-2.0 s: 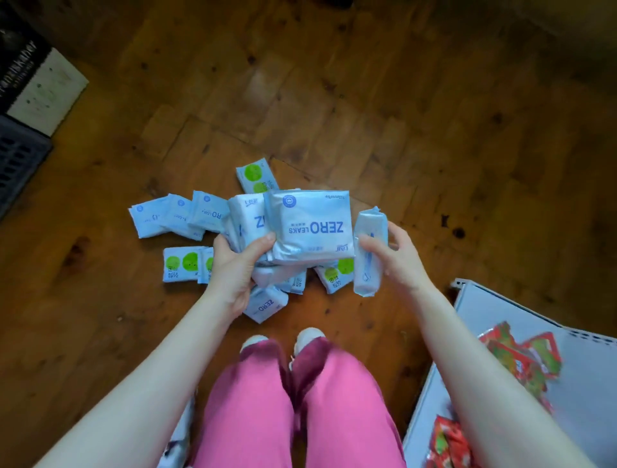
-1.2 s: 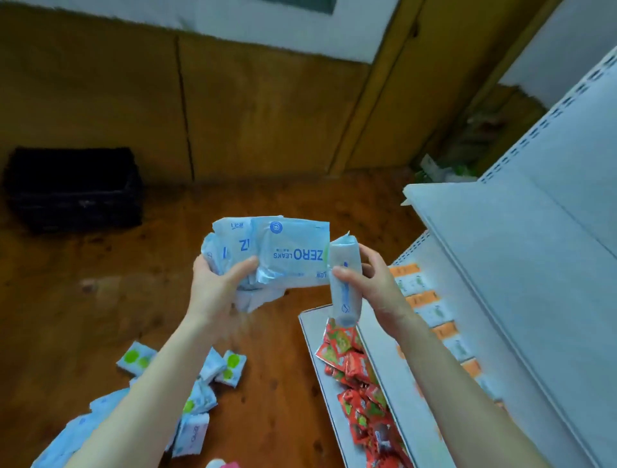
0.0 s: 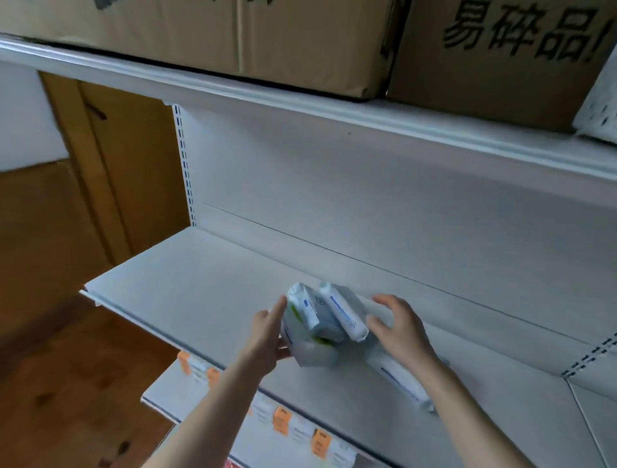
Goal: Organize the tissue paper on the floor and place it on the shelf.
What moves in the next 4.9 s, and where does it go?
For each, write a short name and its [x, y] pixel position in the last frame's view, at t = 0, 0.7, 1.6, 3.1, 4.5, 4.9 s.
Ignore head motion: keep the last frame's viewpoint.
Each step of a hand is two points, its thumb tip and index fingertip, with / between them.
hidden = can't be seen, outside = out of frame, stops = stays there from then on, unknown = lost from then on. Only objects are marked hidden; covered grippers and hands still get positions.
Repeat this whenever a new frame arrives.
light blue tissue pack with green circles: [305, 343] [208, 253] [224, 230] [227, 224] stops
light blue tissue pack with green circles: [316, 313] [283, 313] [283, 313] [301, 324] [240, 259] [209, 269]
left hand: [288, 296]/[295, 311] [186, 235]/[203, 242] [200, 228]/[208, 228] [292, 309]/[284, 310] [234, 272]/[239, 267] [204, 252]/[210, 247]
right hand: [370, 316]/[372, 297] [202, 268]/[215, 263] [235, 250]/[240, 247] [304, 333]/[319, 321] [270, 274]/[265, 282] [226, 271]/[228, 267]

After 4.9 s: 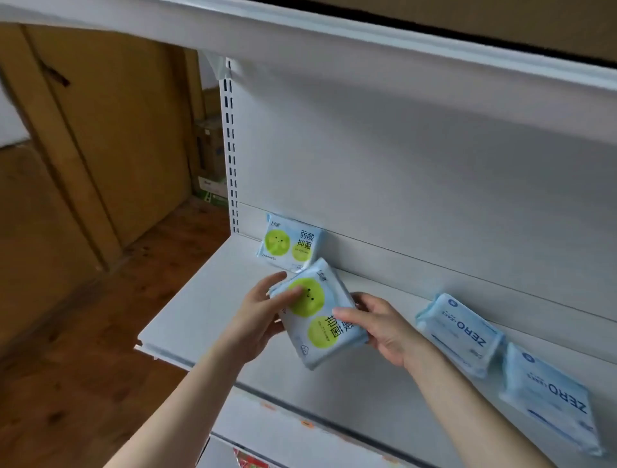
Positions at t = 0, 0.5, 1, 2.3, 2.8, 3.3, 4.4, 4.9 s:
light blue tissue pack with green circles: [318, 313] [286, 266] [285, 259] [289, 247] stops
light blue tissue pack with green circles: [461, 333] [461, 333] [461, 333] [421, 325] [359, 306] [273, 280] [273, 267] [273, 267]
light blue tissue pack with green circles: [551, 396] [551, 396] [551, 396] [551, 396] [551, 396] [551, 396] [551, 396] [542, 386]
left hand: [299, 286]/[292, 273] [260, 262]/[262, 257] [263, 254]/[248, 242] [414, 324]/[410, 321] [339, 312]/[338, 311] [244, 266]/[258, 263] [332, 306]/[324, 285] [474, 378]/[464, 356]
right hand: [332, 309]/[331, 303] [292, 271]/[298, 269] [298, 266]/[311, 264] [473, 317]/[449, 327] [385, 298]/[382, 298] [289, 298]/[294, 299] [383, 322]/[388, 310] [524, 415]/[539, 385]

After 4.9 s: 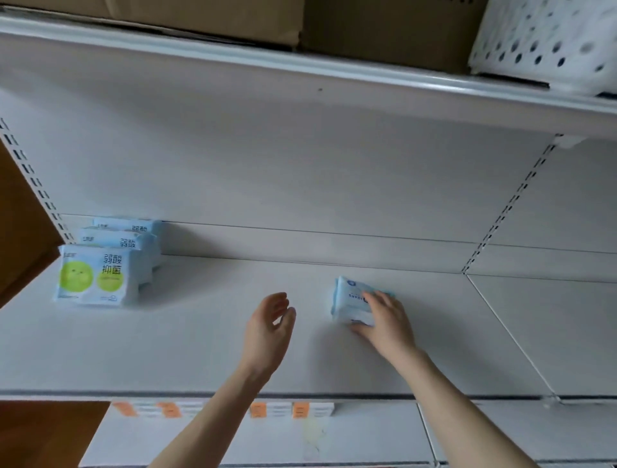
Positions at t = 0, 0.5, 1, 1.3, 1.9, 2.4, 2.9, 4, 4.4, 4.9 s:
light blue tissue pack with green circles: [362, 302] [306, 288] [196, 313] [116, 295] [87, 294] [79, 295] [79, 295] hidden hidden hidden
left hand: [289, 309]/[285, 295] [290, 289]/[293, 287] [175, 310]/[179, 293] [76, 305]/[84, 307] [39, 293]/[55, 283] outside outside outside outside outside
right hand: [351, 329]/[362, 302] [327, 269]/[304, 281] [213, 282]/[217, 274] [140, 292]/[143, 287] [109, 304]/[118, 304] [85, 311]/[91, 307] outside outside outside outside

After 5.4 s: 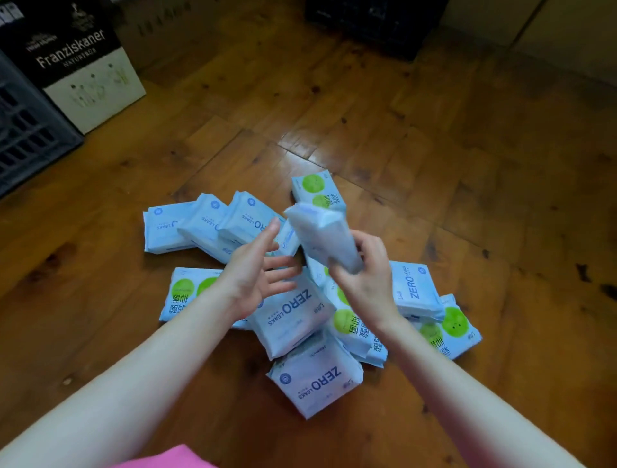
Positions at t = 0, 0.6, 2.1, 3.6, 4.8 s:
light blue tissue pack with green circles: [325, 236] [235, 249] [236, 288] [272, 278] hidden
light blue tissue pack with green circles: [288, 239] [296, 221] [233, 238] [269, 263] hidden
light blue tissue pack with green circles: [318, 191] [318, 191] [320, 198] [258, 207] hidden
light blue tissue pack with green circles: [318, 270] [318, 270] [318, 270] [330, 250] hidden
left hand: [280, 222]/[287, 245] [227, 240]/[224, 228] [224, 239]/[225, 232] [225, 211]/[269, 213] unknown
right hand: [333, 260]/[338, 236] [273, 226]/[300, 226] [310, 203]/[326, 206] [315, 259]/[333, 262] unknown

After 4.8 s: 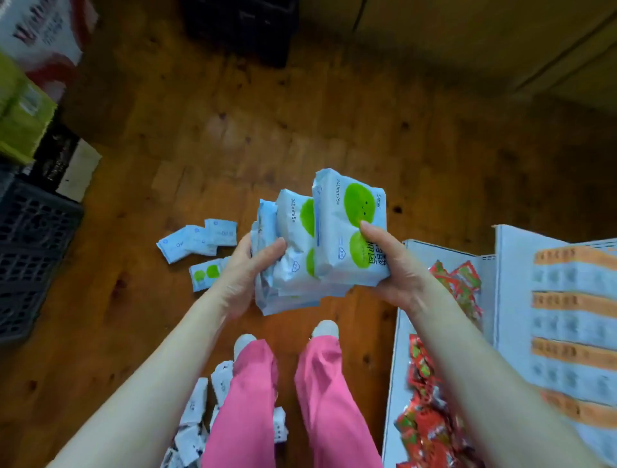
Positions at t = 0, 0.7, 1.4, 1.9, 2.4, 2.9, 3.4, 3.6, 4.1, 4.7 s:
light blue tissue pack with green circles: [280, 303] outside outside outside stops
light blue tissue pack with green circles: [267, 241] hidden outside hidden hidden hidden hidden hidden hidden hidden
light blue tissue pack with green circles: [299, 243] hidden outside outside stops
light blue tissue pack with green circles: [350, 229] hidden outside hidden hidden outside outside outside outside outside

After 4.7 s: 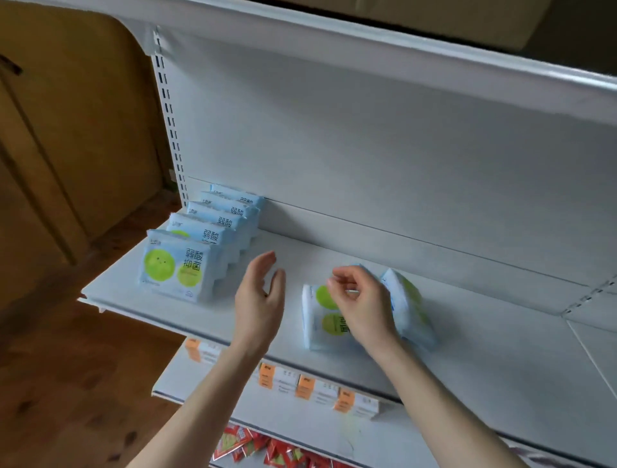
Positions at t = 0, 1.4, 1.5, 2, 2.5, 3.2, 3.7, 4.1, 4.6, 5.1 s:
light blue tissue pack with green circles: [328, 317] [290, 270] [291, 264] [287, 228] [289, 217] stops
light blue tissue pack with green circles: [354, 294] [354, 294] [354, 294] [354, 294] [354, 294] [356, 292] [305, 249] [283, 242] stops
left hand: [279, 271]/[278, 255] [275, 277]/[268, 283] [272, 271]/[277, 275] [270, 247]/[268, 245] [291, 249]/[287, 255] [353, 294]/[340, 290] [286, 264]/[283, 266] [268, 249]/[269, 242] [269, 258]/[260, 239] [363, 290]/[354, 280]
right hand: [329, 281]/[330, 276] [297, 280]/[296, 282] [296, 276]/[299, 273] [299, 241]/[306, 234] [317, 232]/[324, 228] [370, 279]/[375, 265] [316, 259]/[319, 258] [292, 261]/[299, 261] [291, 255]/[299, 254] [419, 283]/[423, 279]

